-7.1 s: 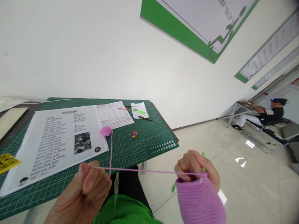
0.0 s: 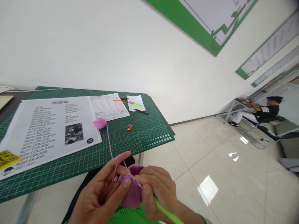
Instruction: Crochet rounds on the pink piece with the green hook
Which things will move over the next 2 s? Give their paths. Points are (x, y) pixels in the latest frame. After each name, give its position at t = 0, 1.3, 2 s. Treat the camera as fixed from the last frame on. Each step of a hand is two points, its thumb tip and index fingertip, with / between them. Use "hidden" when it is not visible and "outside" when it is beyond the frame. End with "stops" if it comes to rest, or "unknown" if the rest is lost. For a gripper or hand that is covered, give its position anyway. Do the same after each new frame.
pink crochet piece: (132, 188) (136, 192) (131, 180)
green crochet hook: (159, 205) (168, 196) (150, 199)
right hand: (144, 188)/(132, 185) (142, 172)/(147, 190) (139, 191)/(130, 181)

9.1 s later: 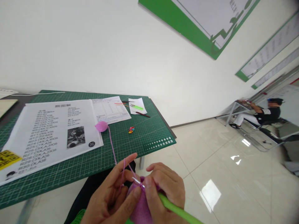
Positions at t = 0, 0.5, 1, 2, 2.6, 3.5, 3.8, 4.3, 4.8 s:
pink crochet piece: (142, 204) (134, 185) (141, 204) (145, 206) (141, 201) (141, 202) (140, 202) (140, 206) (139, 206)
green crochet hook: (168, 204) (153, 197) (181, 205) (178, 199) (169, 203) (171, 206) (175, 203) (171, 205) (171, 196)
right hand: (149, 177)/(150, 198) (145, 177)/(140, 186) (153, 177)/(165, 202) (153, 176)/(166, 201) (154, 184)/(147, 193) (155, 184)/(143, 196) (155, 179)/(146, 196) (157, 178)/(147, 193) (147, 173)/(143, 189)

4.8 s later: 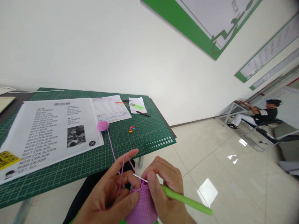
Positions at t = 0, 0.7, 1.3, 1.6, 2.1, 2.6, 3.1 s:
pink crochet piece: (142, 205) (141, 205) (138, 197) (129, 173) (135, 180) (139, 191) (139, 194)
green crochet hook: (174, 195) (178, 186) (174, 204) (150, 193) (158, 201) (170, 203) (175, 204)
left hand: (137, 188)/(135, 153) (136, 184)/(137, 155) (140, 181)/(135, 154) (136, 174)/(120, 148) (133, 175)/(127, 149) (134, 177)/(130, 152) (134, 182)/(131, 154)
right hand: (150, 173)/(145, 188) (156, 178)/(146, 198) (144, 182)/(152, 204) (135, 173)/(135, 182) (147, 191)/(138, 184) (151, 183)/(152, 200) (152, 182)/(170, 202)

